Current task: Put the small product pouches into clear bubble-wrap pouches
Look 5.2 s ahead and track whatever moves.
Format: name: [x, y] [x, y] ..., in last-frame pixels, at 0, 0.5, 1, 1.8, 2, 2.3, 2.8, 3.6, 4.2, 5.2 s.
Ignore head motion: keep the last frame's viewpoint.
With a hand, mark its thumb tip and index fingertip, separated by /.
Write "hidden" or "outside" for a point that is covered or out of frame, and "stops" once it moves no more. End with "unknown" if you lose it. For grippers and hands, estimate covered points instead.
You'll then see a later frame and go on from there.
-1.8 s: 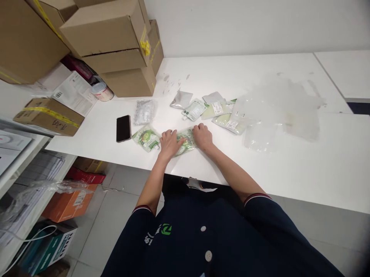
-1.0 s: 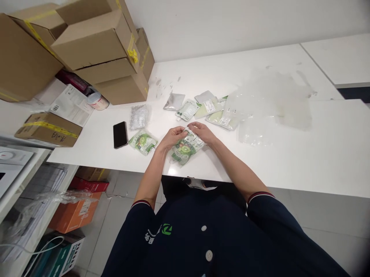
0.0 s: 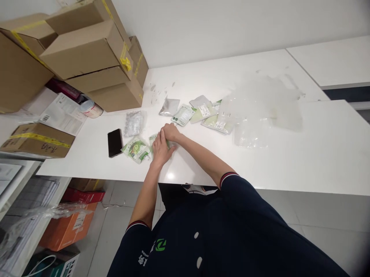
pale green pouch with silver back: [218, 124] [218, 124] [218, 124] [218, 124] hidden hidden hidden [238, 113] [194, 161] [200, 147]
clear plastic wrap pouch: hidden [243, 117] [254, 116] [227, 133] [225, 126] [224, 132] [192, 143] [203, 150] [196, 151] [200, 141]
left hand: [175, 145]/[165, 131] [170, 139]/[163, 131] [176, 138]/[168, 127] [203, 141]/[205, 140] [204, 153]/[201, 138] [201, 144]/[193, 129] [162, 172]/[171, 167] [180, 173]/[188, 170] [181, 172]/[181, 169] [187, 135]/[185, 133]
right hand: [162, 134]/[162, 135] [239, 117]/[241, 103] [251, 118]/[252, 125] [230, 129]/[236, 137] [257, 120]/[250, 124] [256, 120]/[250, 124] [205, 99]/[200, 108] [256, 116]/[246, 114] [199, 153]/[198, 155] [213, 146]/[218, 136]

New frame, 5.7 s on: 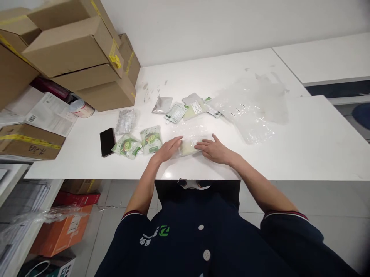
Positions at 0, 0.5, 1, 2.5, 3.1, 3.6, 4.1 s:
pale green pouch with silver back: [193, 146] [183, 140] [185, 147] [181, 149] [172, 144] stops
clear plastic wrap pouch: [191, 141] [182, 138] [185, 145] [181, 149] [172, 144] stops
clear plastic wrap pouch with black marks: [238, 110] [238, 110] [238, 110] [238, 110] [239, 108] [215, 117] [189, 127]
left hand: [178, 140]/[184, 136] [173, 141]/[164, 135] [187, 136]/[181, 134] [167, 136]/[167, 135] [179, 141]/[174, 132] [183, 129]/[183, 123] [183, 131]/[181, 128]
right hand: [202, 151]/[194, 147] [184, 128]/[182, 126] [187, 146]/[184, 143] [182, 133]/[181, 131] [216, 113]/[218, 105] unknown

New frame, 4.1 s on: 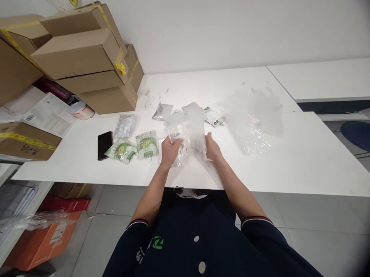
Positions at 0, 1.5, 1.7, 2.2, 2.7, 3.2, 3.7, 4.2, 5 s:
pale green pouch with white label: [193, 118] [193, 118] [195, 118] [200, 154] [196, 157] [204, 164] [195, 153] [196, 154] [197, 144]
clear plastic wrap pouch with black marks: [188, 135] [187, 147] [189, 150] [189, 149] [188, 149] [194, 151] [193, 148] [192, 147] [196, 144]
left hand: [183, 139]/[180, 135] [163, 129]/[161, 121] [160, 126]/[156, 121] [192, 179]/[193, 173] [203, 184]/[198, 171] [193, 176]/[196, 174] [183, 150]/[183, 142] [180, 162]/[190, 154] [185, 139]/[184, 130]
right hand: [214, 129]/[198, 135] [201, 121]/[195, 115] [208, 118]/[203, 113] [215, 151]/[206, 144] [218, 167]/[203, 155] [221, 173]/[213, 165] [206, 148]/[209, 154] [205, 152]/[199, 149] [210, 144]/[211, 140]

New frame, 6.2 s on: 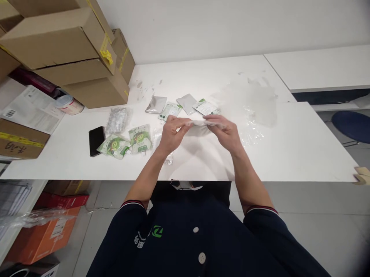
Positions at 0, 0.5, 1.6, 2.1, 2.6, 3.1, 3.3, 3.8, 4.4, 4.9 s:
pale green pouch with silver back: [162, 148] [162, 148] [162, 148] [155, 141] stops
pale green pouch with white label: [198, 126] [191, 145] [197, 141] [176, 141] [175, 138] stops
green and white spout pouch: [206, 108] [206, 108] [206, 108] [206, 108] [206, 108] [206, 108] [206, 108] [206, 108] [206, 108] [214, 99]
clear plastic wrap pouch: [162, 148] [162, 148] [162, 148] [155, 141] stops
clear plastic wrap pouch with black marks: [198, 126] [191, 145] [197, 141] [176, 141] [175, 138] stops
clear plastic wrap pouch: hidden [244, 123] [244, 123] [244, 123] [244, 123] [273, 99] [244, 108] [235, 127] [232, 156] [220, 140]
left hand: [191, 125]/[194, 126] [188, 161]/[189, 161] [185, 130]/[182, 138] [172, 148]/[172, 138] [172, 128]/[169, 131] [167, 118]/[166, 116] [177, 113]/[177, 114] [216, 127]/[223, 126] [214, 171]/[216, 170] [197, 136]/[202, 137]
right hand: [208, 126]/[202, 124] [204, 159]/[199, 160] [202, 126]/[203, 131] [179, 124]/[181, 129] [192, 115]/[196, 120] [269, 116]/[266, 123] [264, 115]/[258, 124] [250, 135]/[252, 130] [227, 127]/[228, 119] [223, 98]/[222, 99]

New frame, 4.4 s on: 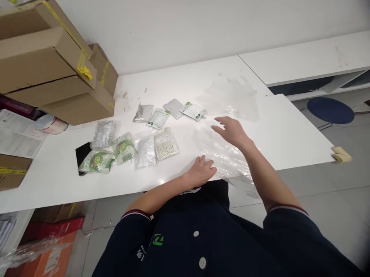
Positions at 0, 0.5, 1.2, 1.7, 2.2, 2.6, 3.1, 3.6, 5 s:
green and white spout pouch: [194, 112] [198, 102] [220, 133] [209, 159] [211, 160] [212, 145] [214, 147] [219, 148] [209, 143]
clear plastic wrap pouch: [223, 154] [208, 141] [209, 145] [208, 142] [209, 143] [211, 137] [211, 138] [218, 145] [209, 143]
left hand: [208, 172]/[210, 170] [185, 140]/[190, 141] [189, 162]/[193, 160] [194, 167]/[195, 168] [194, 161]/[199, 160] [200, 133]/[199, 135] [198, 151]/[211, 141] [202, 142]/[206, 142] [191, 140]/[195, 132]
right hand: [213, 127]/[213, 119] [206, 100]/[205, 101] [240, 144]/[230, 135] [219, 171]/[207, 162] [225, 173]/[217, 162] [224, 138]/[222, 143] [223, 142]/[218, 137] [228, 157]/[224, 157] [212, 136]/[217, 136]

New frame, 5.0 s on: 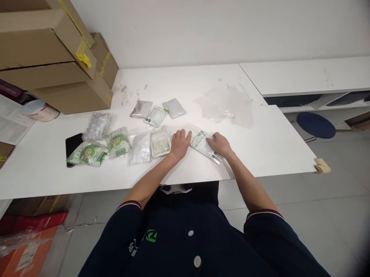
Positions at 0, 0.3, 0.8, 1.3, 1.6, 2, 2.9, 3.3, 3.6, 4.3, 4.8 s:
green and white spout pouch: [204, 145] [200, 142] [200, 145] [197, 146] [190, 140] [175, 133] [172, 132] [174, 133] [176, 129] stops
green and white spout pouch: [156, 116] [156, 116] [156, 116] [156, 116] [156, 116] [156, 116] [156, 116] [156, 116] [158, 114] [155, 104] [219, 137]
clear plastic wrap pouch: [204, 145] [198, 136] [199, 139] [197, 146] [190, 140] [175, 133] [172, 132] [174, 133] [176, 129] stops
clear plastic wrap pouch: [223, 104] [223, 104] [223, 104] [223, 104] [223, 104] [223, 104] [214, 92] [206, 140] [210, 141] [212, 144] [212, 144]
left hand: [187, 140]/[191, 133] [189, 134]/[187, 124] [197, 134]/[198, 126] [193, 134]/[187, 137] [182, 137]/[181, 128] [179, 139]/[177, 133] [179, 134]/[176, 125] [165, 137]/[172, 135] [160, 120]/[151, 114] [149, 103]/[146, 97] [207, 129]/[205, 123]
right hand: [208, 138]/[212, 139] [207, 137]/[210, 140] [205, 132]/[201, 125] [202, 134]/[203, 134] [194, 129]/[195, 123] [177, 119]/[177, 115] [246, 93]/[240, 90] [224, 158]/[220, 157] [219, 151]/[216, 151] [228, 115]/[231, 110] [226, 134]/[227, 125]

